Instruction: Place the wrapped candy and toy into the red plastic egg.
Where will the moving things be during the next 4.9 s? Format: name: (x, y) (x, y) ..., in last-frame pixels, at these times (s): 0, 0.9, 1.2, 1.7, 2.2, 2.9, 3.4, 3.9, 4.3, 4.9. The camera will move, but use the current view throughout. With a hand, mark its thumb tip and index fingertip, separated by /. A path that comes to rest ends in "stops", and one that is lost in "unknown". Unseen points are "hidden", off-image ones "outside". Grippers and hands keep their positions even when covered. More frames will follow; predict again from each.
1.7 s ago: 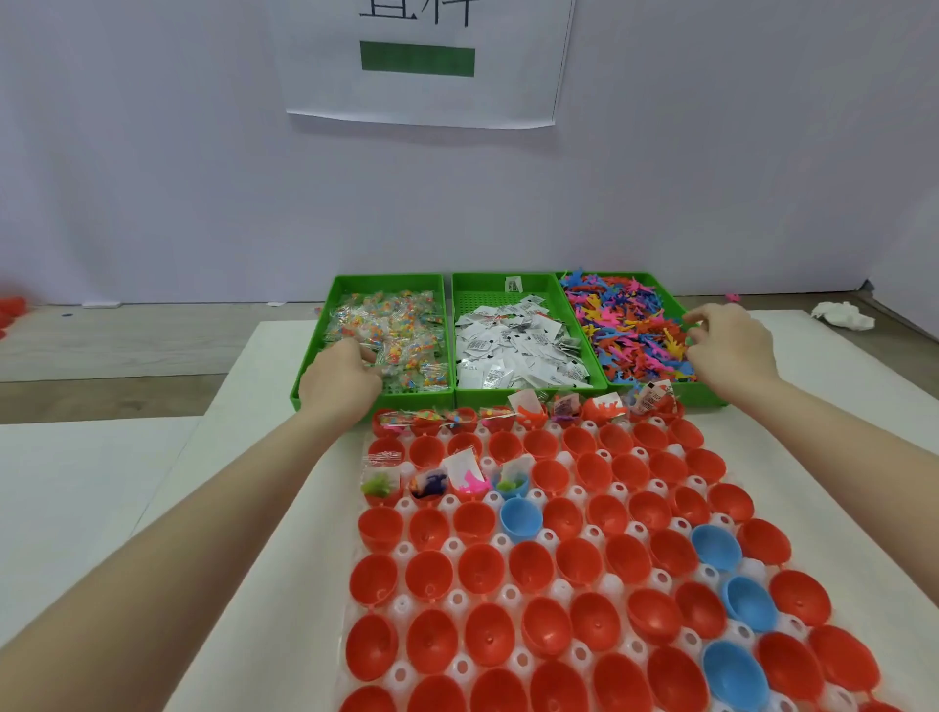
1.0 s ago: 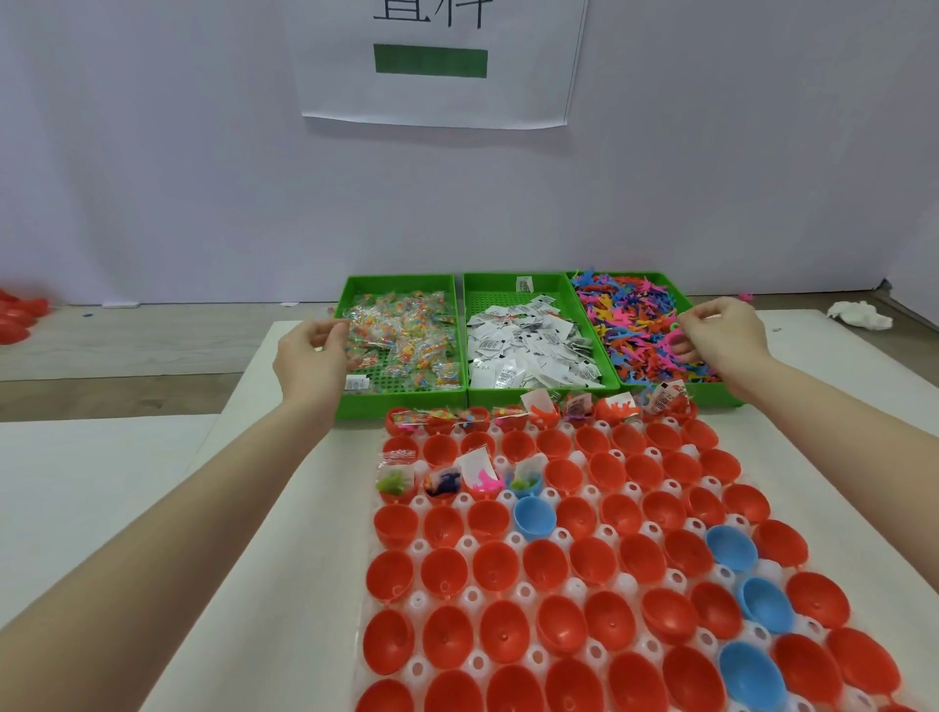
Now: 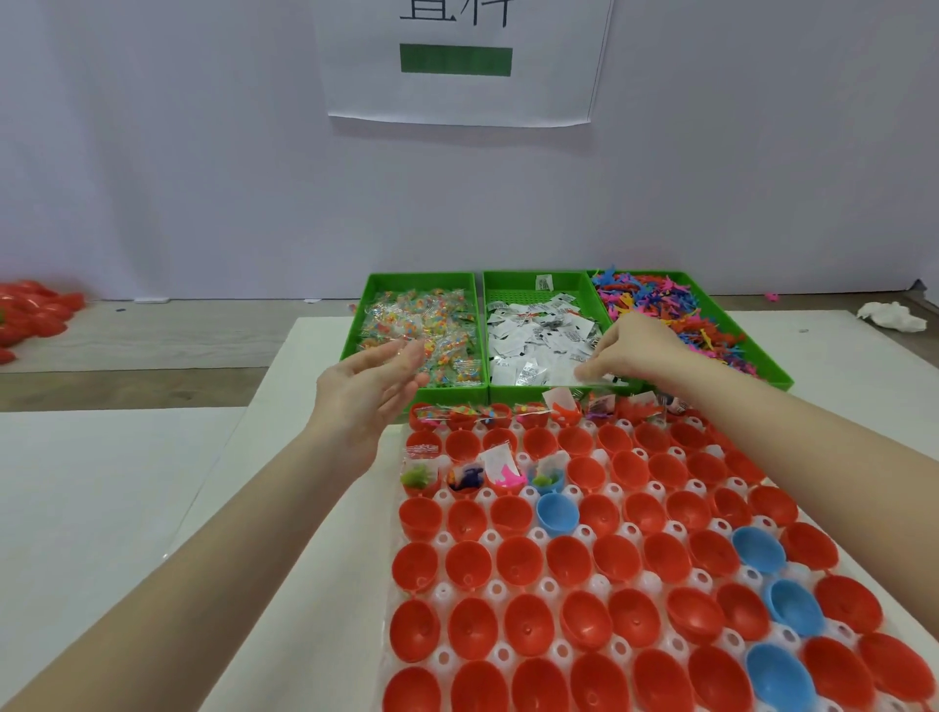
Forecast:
green plastic toy: hidden hidden hidden (670, 360) (745, 366) (678, 394) (644, 408) (599, 393) (582, 428) (592, 474)
clear-wrapped candy: (423, 349) (477, 381) (517, 375) (553, 377) (598, 381) hidden hidden hidden hidden hidden
small white packet: hidden (587, 338) (567, 302) (594, 368) (634, 372) (584, 408) (616, 437) (579, 400) (568, 431) hidden
left hand: (420, 345)/(409, 343) (474, 376)/(481, 359) (523, 371)/(506, 346) (641, 398)/(598, 344) (603, 391)/(613, 352) (587, 412)/(558, 377) (618, 423)/(648, 396) (617, 411)/(613, 319) (586, 443)/(575, 404) (585, 468)/(567, 423)
right hand: (576, 372)/(591, 368) (573, 327)/(589, 339) (556, 276)/(579, 308) (571, 319)/(585, 358) (659, 294)/(649, 345) (674, 339)/(597, 323) (642, 429)/(623, 370) (590, 374)/(588, 354) (583, 416)/(572, 414) (594, 455)/(573, 454)

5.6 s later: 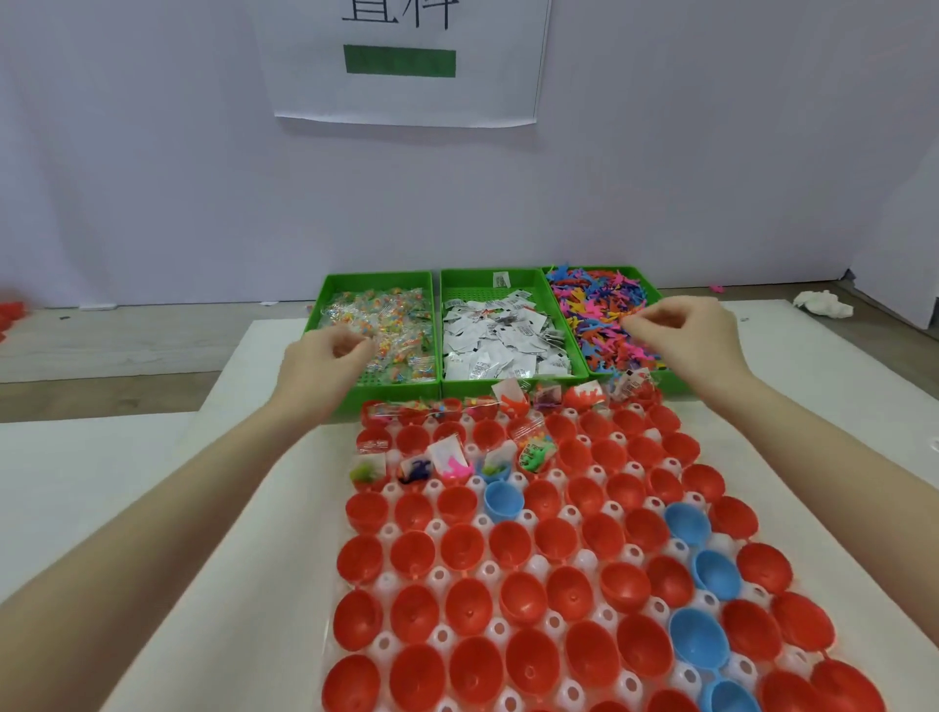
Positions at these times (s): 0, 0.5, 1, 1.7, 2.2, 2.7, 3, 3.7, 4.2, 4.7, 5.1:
pink plastic toy: hidden hidden (616, 296) hidden hidden (619, 348) (638, 378) (577, 401) (562, 387) (584, 429) (564, 454)
small white packet: hidden hidden hidden hidden (527, 317) (524, 381) (538, 398) (558, 420) (553, 399) (571, 432) hidden
clear-wrapped candy: hidden hidden hidden (378, 340) (404, 341) hidden hidden hidden hidden (536, 435) (542, 453)
left hand: (375, 337)/(373, 344) (394, 376)/(379, 352) (389, 375)/(376, 366) (385, 332)/(363, 324) (398, 340)/(393, 327) (514, 398)/(551, 374) (543, 405)/(551, 363) (572, 414)/(596, 379) (562, 391)/(539, 289) (563, 434)/(559, 399) (558, 438)/(546, 416)
right hand: (621, 316)/(617, 321) (615, 355)/(639, 345) (620, 291)/(605, 280) (505, 369)/(557, 348) (527, 295)/(534, 304) (515, 361)/(527, 369) (575, 305)/(532, 345) (580, 385)/(560, 368) (552, 386)/(546, 371) (580, 429)/(583, 425) (555, 450)/(554, 447)

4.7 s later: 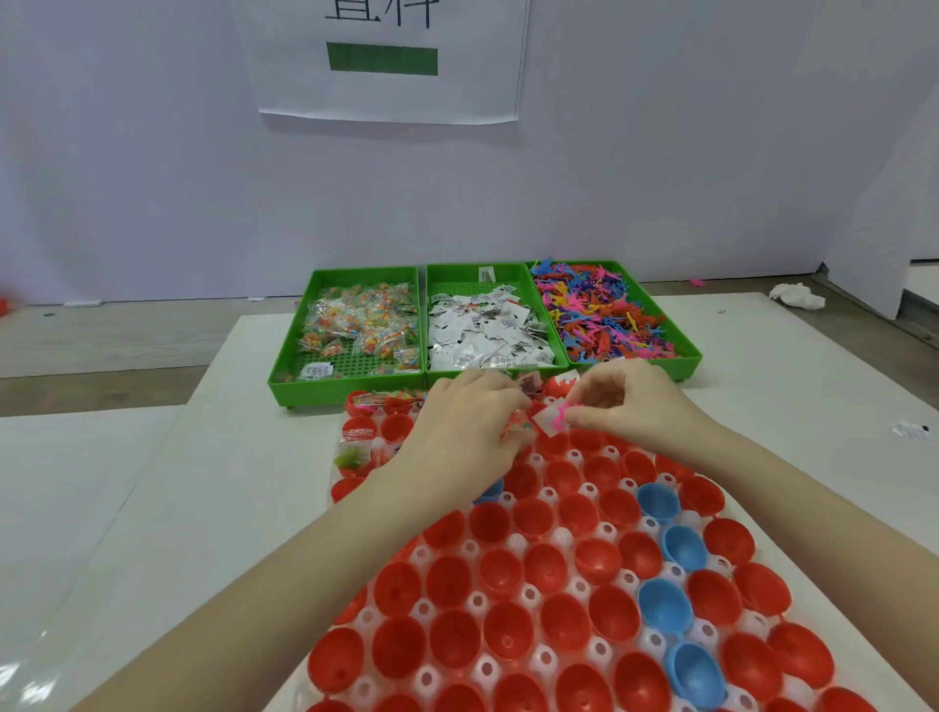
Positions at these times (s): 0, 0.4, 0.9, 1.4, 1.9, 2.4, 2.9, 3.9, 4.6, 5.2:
pink plastic toy: (563, 415) (545, 441) (547, 439) stops
orange-red plastic toy: hidden hidden hidden hidden (612, 305) hidden hidden hidden (618, 337) (581, 386)
small white packet: hidden hidden hidden hidden hidden hidden hidden (475, 304) (546, 372) (573, 383)
clear-wrapped candy: hidden hidden hidden hidden hidden (370, 340) (342, 323) (453, 328) hidden hidden
left hand: (542, 419)/(538, 387) (537, 424)/(527, 404) (466, 364)/(465, 362) (381, 344)/(366, 352) (389, 344)/(372, 343) (378, 345)/(360, 324) (350, 312)/(328, 302) (446, 332)/(455, 295) (536, 363)/(544, 318) (562, 380)/(594, 323)
right hand: (558, 415)/(561, 410) (535, 435)/(534, 433) (539, 446)/(532, 409) (595, 350)/(614, 347) (624, 304)/(610, 290) (544, 324)/(548, 322) (484, 347)/(500, 349) (483, 291)/(486, 298) (583, 311)/(548, 312) (567, 381)/(569, 343)

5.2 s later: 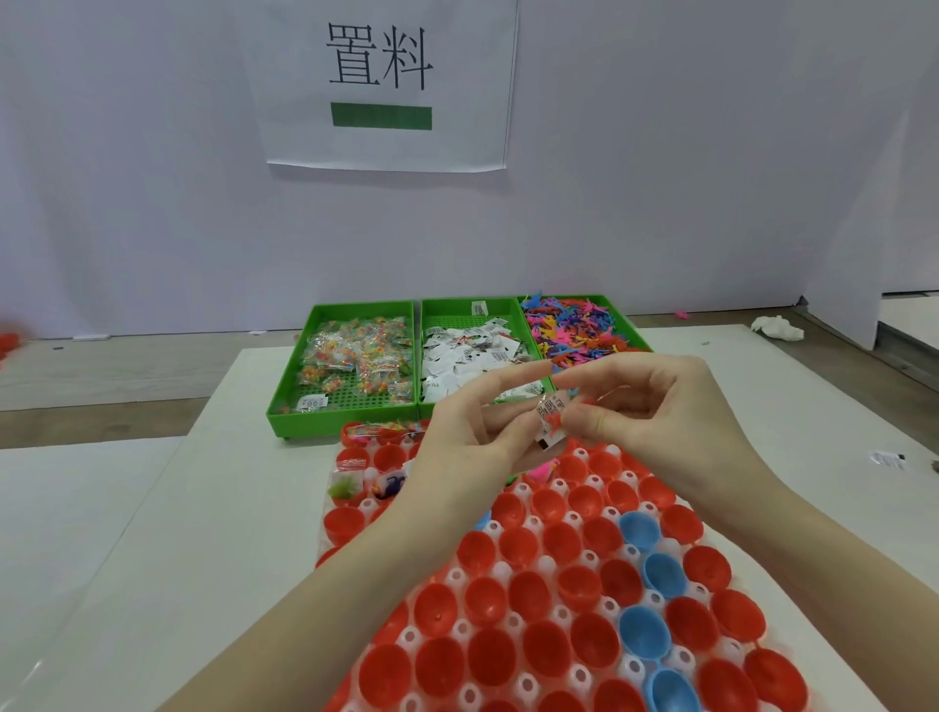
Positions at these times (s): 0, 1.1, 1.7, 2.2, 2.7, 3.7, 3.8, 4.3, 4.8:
orange-red plastic toy: (556, 418) hidden (573, 467) stops
clear-wrapped candy: hidden hidden hidden hidden hidden hidden hidden (336, 357) (401, 351)
left hand: (541, 412)/(567, 360) (560, 460)/(549, 441) (367, 342)/(376, 351) (380, 397)/(366, 376) (397, 396)/(374, 387) (396, 389)/(375, 379) (392, 381)/(375, 380) (349, 363)/(338, 355) (423, 358)/(403, 330)
right hand: (545, 413)/(544, 379) (559, 473)/(546, 460) (572, 374)/(579, 373) (577, 380)/(583, 363) (586, 348)/(601, 355) (495, 399)/(502, 389) (490, 396)/(506, 390) (505, 326)/(514, 336) (515, 348)/(513, 359)

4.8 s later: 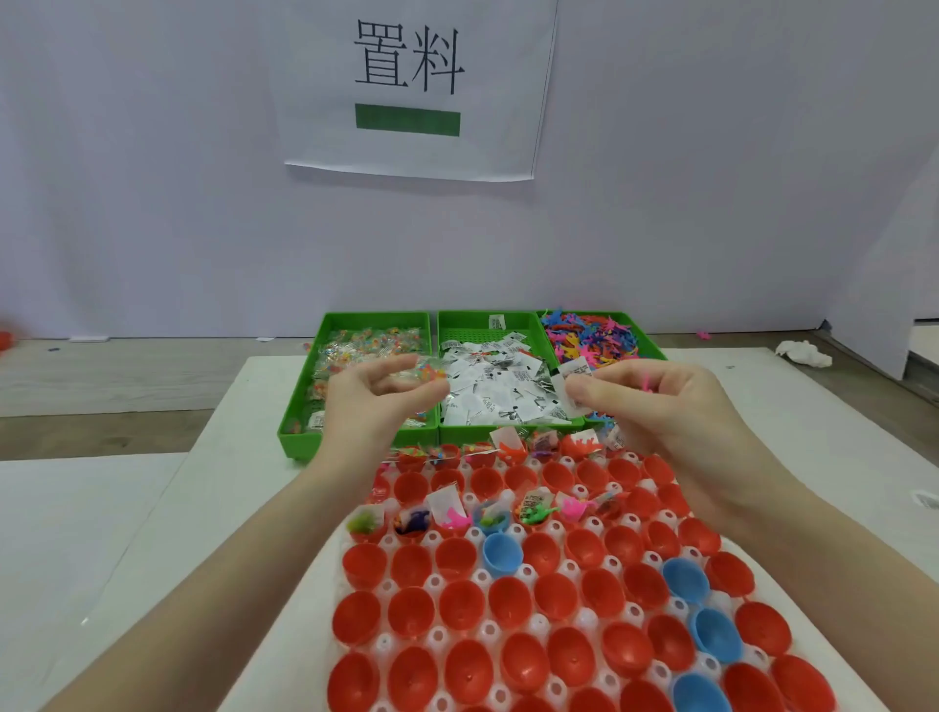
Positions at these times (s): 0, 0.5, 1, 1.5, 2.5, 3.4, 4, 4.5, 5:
pink plastic toy: (647, 385) (715, 491) (686, 516) (659, 539) (681, 486) (641, 504) stops
small white packet: (572, 383) (607, 462) (637, 502) (638, 514) (679, 473) hidden hidden hidden hidden
clear-wrapped candy: (428, 374) (485, 414) (596, 492) hidden hidden hidden hidden hidden hidden
left hand: (453, 382)/(432, 351) (680, 527)/(660, 495) (642, 499)/(678, 514) (624, 509)/(645, 458) (667, 552)/(646, 535) (617, 483)/(601, 488) (387, 403)/(366, 377) (376, 398)/(371, 390) (346, 384)/(342, 420)
right hand: (571, 385)/(561, 394) (622, 493)/(612, 496) (688, 452)/(631, 437) (653, 534)/(616, 494) (685, 485)/(675, 457) (637, 517)/(622, 477) (603, 392)/(614, 386) (612, 393)/(620, 392) (617, 349)/(603, 362)

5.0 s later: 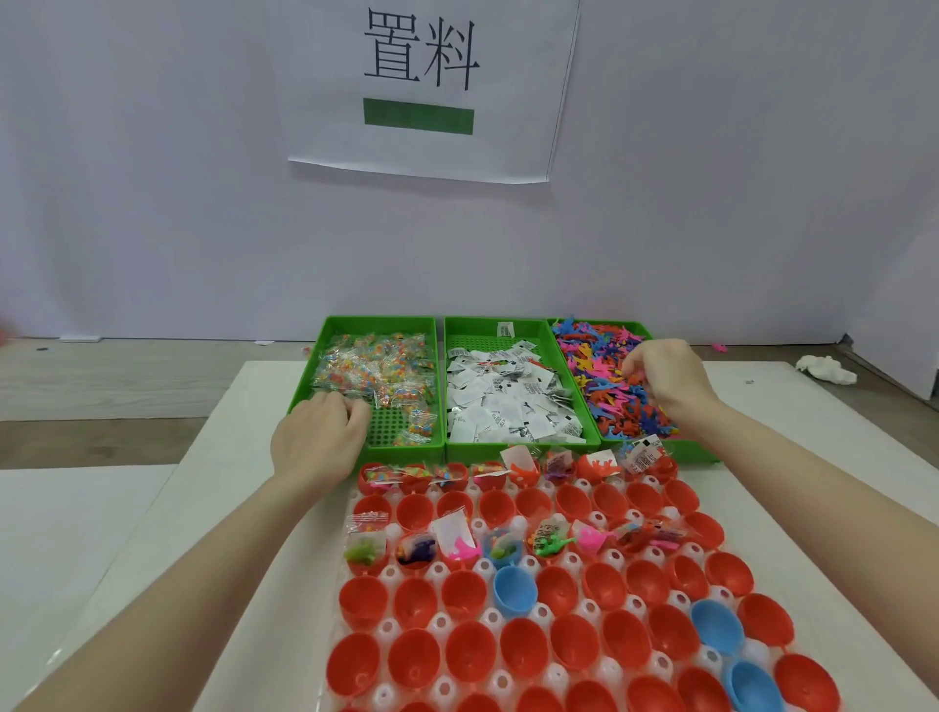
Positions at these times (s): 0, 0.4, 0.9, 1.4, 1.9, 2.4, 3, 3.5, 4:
pink plastic toy: hidden hidden hidden (628, 414) (762, 453) (843, 471) (795, 484) (763, 449) (723, 515)
small white packet: hidden hidden (562, 371) (546, 391) (657, 419) (691, 469) (746, 494) (738, 457) (707, 520)
clear-wrapped candy: hidden (369, 402) (375, 396) (540, 432) hidden hidden hidden hidden hidden
left hand: (348, 394)/(343, 433) (361, 393)/(362, 414) (369, 388)/(369, 388) (546, 402)/(561, 394) (648, 415)/(691, 432) (677, 460)/(713, 480) (726, 470)/(785, 471) (737, 435)/(738, 416) (796, 615)/(744, 554)
right hand: (636, 363)/(621, 377) (521, 425)/(556, 421) (548, 370)/(580, 397) (531, 388)/(515, 410) (624, 432)/(615, 401) (735, 416)/(681, 388) (792, 491)/(758, 453) (722, 450)/(712, 426) (694, 510)/(696, 507)

